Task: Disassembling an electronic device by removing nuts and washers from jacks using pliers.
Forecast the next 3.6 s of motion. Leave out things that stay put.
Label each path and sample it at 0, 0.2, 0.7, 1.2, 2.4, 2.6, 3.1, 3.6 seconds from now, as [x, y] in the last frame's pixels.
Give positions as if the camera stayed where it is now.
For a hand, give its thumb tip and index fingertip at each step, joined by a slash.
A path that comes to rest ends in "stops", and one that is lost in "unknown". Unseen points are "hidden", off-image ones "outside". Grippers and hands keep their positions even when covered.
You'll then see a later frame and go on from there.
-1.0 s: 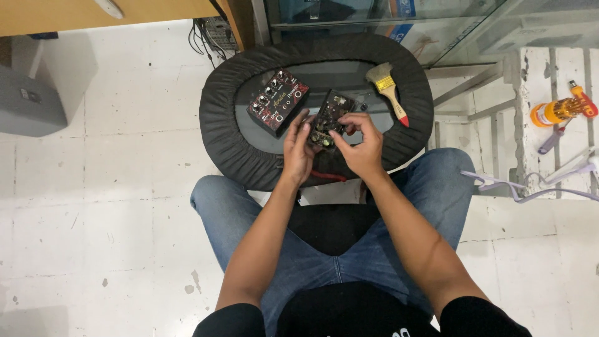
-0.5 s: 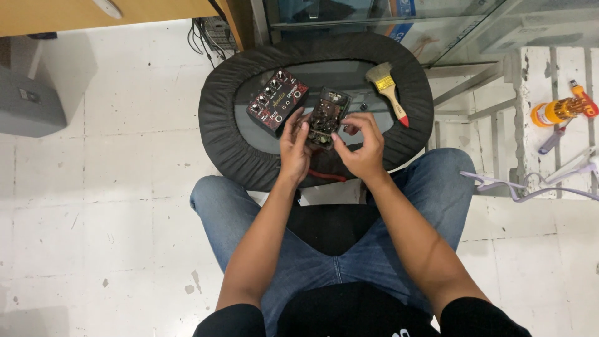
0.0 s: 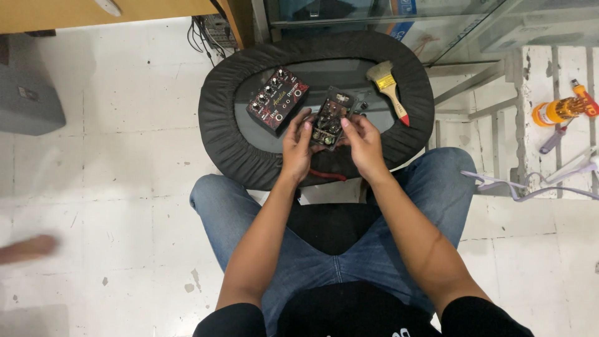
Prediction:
open black pedal with exposed circuit board: [330, 119] [331, 120] [330, 120] [310, 125] [299, 118] [299, 122] [299, 128] [295, 126]
left hand: [308, 122]/[307, 109] [311, 122]/[314, 111] [311, 122]/[313, 109] [288, 115]/[319, 117] [275, 123]/[295, 108] [277, 128]/[294, 111] [275, 141]/[291, 112] [272, 138]/[288, 112]
right hand: [345, 120]/[344, 116] [342, 120]/[343, 115] [345, 120]/[343, 119] [339, 126]/[338, 119] [314, 148]/[319, 142] [314, 149]/[320, 144] [319, 155]/[325, 149] [317, 149]/[320, 148]

